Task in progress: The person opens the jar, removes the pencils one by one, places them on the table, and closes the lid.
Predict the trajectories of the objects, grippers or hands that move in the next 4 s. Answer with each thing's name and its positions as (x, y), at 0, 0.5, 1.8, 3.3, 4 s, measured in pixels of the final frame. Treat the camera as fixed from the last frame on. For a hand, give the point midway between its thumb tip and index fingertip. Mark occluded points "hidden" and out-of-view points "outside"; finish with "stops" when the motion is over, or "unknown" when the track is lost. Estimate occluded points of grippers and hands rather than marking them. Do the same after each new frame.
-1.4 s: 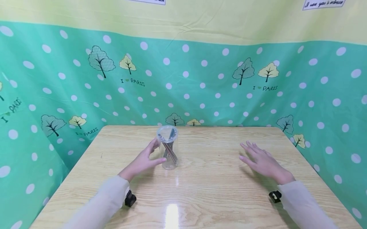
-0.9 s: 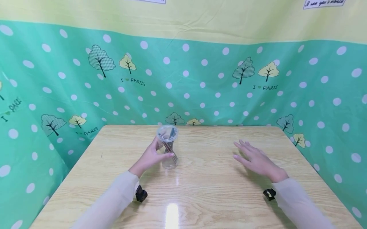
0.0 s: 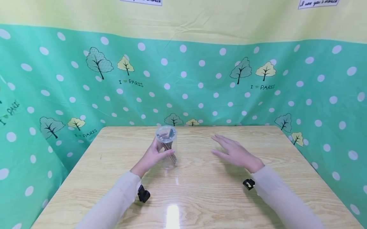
right hand: (211, 145) (193, 141) (164, 135) (160, 135) (160, 135)

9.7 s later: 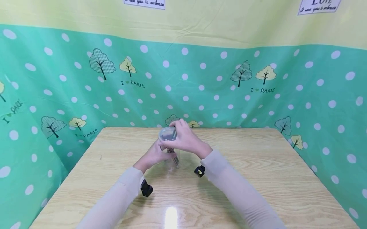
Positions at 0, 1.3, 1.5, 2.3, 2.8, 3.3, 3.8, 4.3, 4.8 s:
clear round plastic lid: (168, 134) (169, 135) (169, 135) (168, 134) (168, 134) (169, 133) (170, 136) (179, 143) (183, 157)
right hand: (163, 136) (163, 131) (163, 132) (163, 135) (164, 134) (164, 132) (168, 136) (177, 144) (181, 158)

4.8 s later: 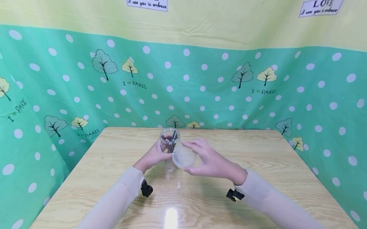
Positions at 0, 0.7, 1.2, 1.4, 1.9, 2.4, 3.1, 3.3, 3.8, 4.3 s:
clear round plastic lid: (184, 156) (186, 181) (184, 183) stops
right hand: (182, 158) (182, 182) (181, 183) (180, 182) (179, 182) (180, 177) (183, 153) (183, 148) (173, 141) (168, 141)

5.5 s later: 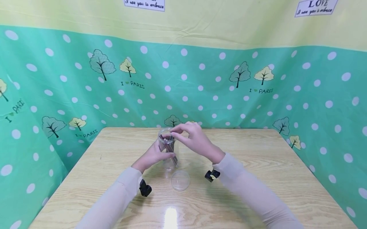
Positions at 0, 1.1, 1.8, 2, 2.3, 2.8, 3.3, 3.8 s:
dark striped pencil: (170, 148) (178, 131) (192, 123) (196, 125) (204, 132) (203, 142) (203, 157) (203, 167)
right hand: (169, 135) (187, 115) (202, 105) (204, 105) (206, 108) (203, 115) (200, 131) (199, 143)

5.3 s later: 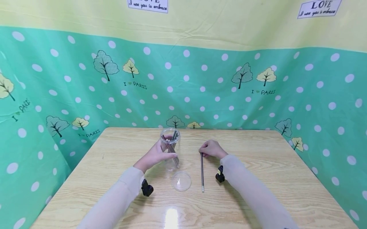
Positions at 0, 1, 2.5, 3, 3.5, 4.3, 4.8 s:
right hand: (198, 152) (198, 152) (182, 134) (170, 139) (165, 143) (165, 142) (168, 131)

